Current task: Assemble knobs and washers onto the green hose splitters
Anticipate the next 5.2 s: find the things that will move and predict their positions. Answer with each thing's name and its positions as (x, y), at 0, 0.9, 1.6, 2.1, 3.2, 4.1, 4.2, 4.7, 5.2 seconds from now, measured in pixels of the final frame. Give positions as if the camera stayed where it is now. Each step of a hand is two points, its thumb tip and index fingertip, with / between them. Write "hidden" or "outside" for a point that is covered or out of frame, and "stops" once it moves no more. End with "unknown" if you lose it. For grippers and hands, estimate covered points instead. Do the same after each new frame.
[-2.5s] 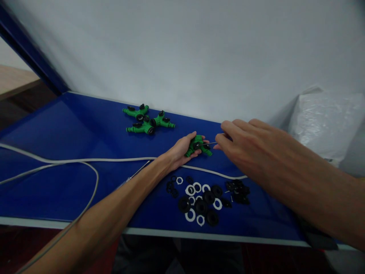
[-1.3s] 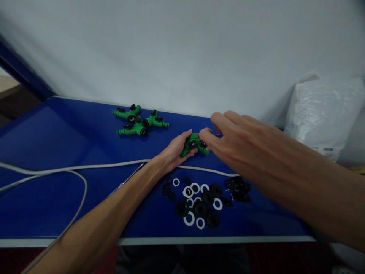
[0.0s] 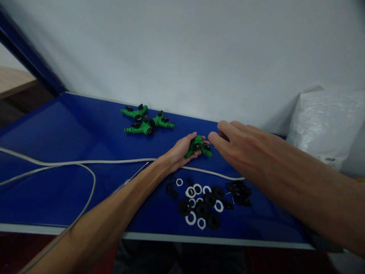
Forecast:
screwdriver with red and clear handle: hidden hidden hidden (223, 140) (219, 140) (216, 144) (215, 145) (216, 145) (219, 146)

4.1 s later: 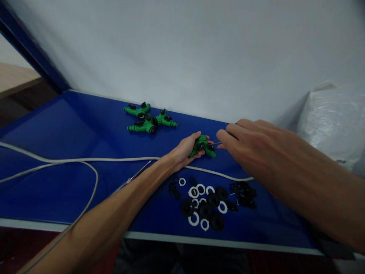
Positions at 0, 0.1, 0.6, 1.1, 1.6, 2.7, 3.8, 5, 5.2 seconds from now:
green hose splitter with black knobs: (202, 146) (202, 146) (202, 146) (202, 146) (202, 145) (203, 144) (203, 142) (211, 143) (210, 145)
screwdriver with red and clear handle: (221, 143) (220, 144) (221, 144) (224, 145) (229, 145) (233, 158) (232, 162) (272, 199) (273, 198)
left hand: (202, 133)/(207, 139) (201, 133)/(207, 139) (201, 133)/(207, 139) (201, 132)/(209, 138) (203, 135)/(207, 140) (202, 128)/(210, 136) (203, 127)/(209, 134) (218, 133)/(216, 136) (219, 135)/(216, 135)
right hand: (233, 144)/(224, 149) (233, 144)/(228, 151) (237, 144)/(221, 147) (232, 149)/(231, 152) (230, 149)/(216, 150) (244, 161)/(223, 161) (246, 168)/(220, 157) (275, 208)/(270, 200) (276, 205)/(273, 195)

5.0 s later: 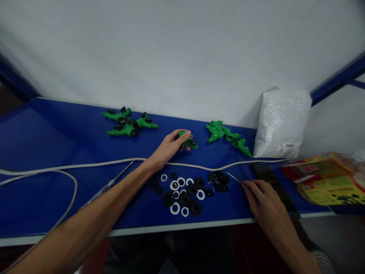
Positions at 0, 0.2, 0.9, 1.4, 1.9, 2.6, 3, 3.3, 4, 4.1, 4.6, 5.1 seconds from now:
green hose splitter with black knobs: (186, 141) (186, 142) (193, 141) (203, 141) (200, 142) (190, 147) (192, 150) (192, 150) (194, 151) (194, 152) (195, 151) (198, 151)
screwdriver with red and clear handle: (241, 183) (241, 181) hidden hidden hidden (250, 191) stops
small black O-ring: hidden hidden hidden hidden (176, 160) (192, 131) (195, 135) (193, 134) (195, 135) (195, 136) (196, 135) (199, 135)
left hand: (191, 131)/(192, 134) (192, 133)/(192, 133) (188, 132)/(182, 140) (174, 176)/(176, 171) (181, 160)/(175, 159) (193, 130)/(193, 131) (196, 134)/(197, 135) (194, 131)/(196, 137) (196, 134)/(192, 141) (196, 134)/(192, 141) (197, 134)/(193, 140) (200, 133)/(204, 138)
right hand: (243, 189)/(240, 184) (243, 186)/(241, 179) (188, 147)/(193, 137) (198, 141)/(205, 137) (195, 144)/(197, 134) (191, 138)/(187, 133) (193, 136)/(189, 139) (194, 135)/(190, 140) (194, 136)/(191, 141) (194, 136)/(192, 141) (196, 134)/(193, 142) (200, 135)/(194, 140)

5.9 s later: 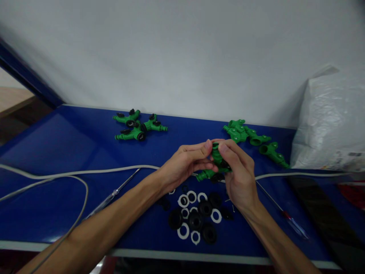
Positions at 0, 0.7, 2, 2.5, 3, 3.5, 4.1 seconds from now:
green hose splitter with black knobs: (217, 165) (216, 166) (211, 150) (204, 167) (214, 159) (216, 161) (213, 160)
small black O-ring: hidden hidden hidden hidden hidden (193, 191) (213, 138)
left hand: (218, 141)/(223, 153) (212, 144)/(218, 151) (203, 134)/(205, 130) (213, 148)/(212, 145) (194, 202)/(194, 200) (195, 189)/(191, 191) (216, 138)/(211, 138)
right hand: (219, 146)/(208, 146) (218, 148)/(206, 148) (228, 134)/(219, 140) (201, 165)/(194, 159) (207, 155)/(207, 150) (227, 138)/(206, 147) (210, 145)/(199, 145)

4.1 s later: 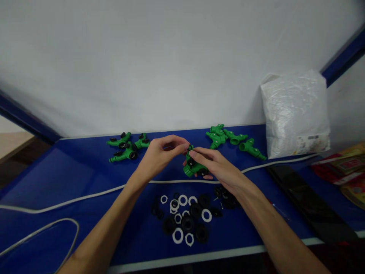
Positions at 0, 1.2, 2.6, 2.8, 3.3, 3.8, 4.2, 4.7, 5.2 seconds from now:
small black O-ring: (189, 146) (190, 149) (190, 151) (190, 151) (189, 151) (189, 152) (190, 154) (189, 155) (187, 157)
left hand: (190, 146)/(189, 147) (189, 148)/(191, 153) (189, 148)/(189, 156) (188, 147)/(189, 158) (188, 146)/(193, 157) (188, 146)/(196, 148) (188, 144)/(199, 152) (189, 145)/(198, 153) (188, 148)/(196, 155)
right hand: (187, 152)/(182, 154) (188, 151)/(181, 164) (189, 151)/(187, 168) (190, 151)/(182, 167) (189, 153)/(180, 164) (189, 153)/(180, 161) (189, 156)/(180, 159) (188, 156)/(185, 169) (186, 158)/(181, 168)

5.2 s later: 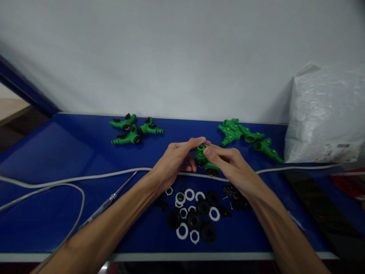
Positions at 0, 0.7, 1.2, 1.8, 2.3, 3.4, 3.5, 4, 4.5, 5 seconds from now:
green hose splitter with black knobs: (205, 160) (206, 160) (199, 163) (206, 142) (178, 132) (194, 149) (195, 149) (197, 149) (198, 147) (198, 146)
small black O-ring: (201, 149) (202, 141) hidden hidden hidden hidden hidden hidden hidden hidden
white plastic washer: (190, 195) (190, 195) (190, 195) (190, 195) (190, 195) (205, 148) (204, 149) stops
left hand: (205, 138)/(211, 148) (202, 133)/(206, 145) (204, 135)/(201, 149) (208, 143)/(212, 141) (181, 122)/(183, 128) (199, 137)/(201, 145) (200, 139)/(202, 146) (201, 140)/(202, 144) (199, 137)/(201, 142) (201, 149)/(202, 143)
right hand: (202, 151)/(193, 161) (208, 139)/(193, 146) (198, 160)/(191, 156) (210, 143)/(219, 138) (190, 185)/(196, 181) (206, 145)/(206, 144) (204, 146)/(206, 146) (202, 146)/(203, 142) (203, 145)/(201, 139) (202, 150)/(202, 137)

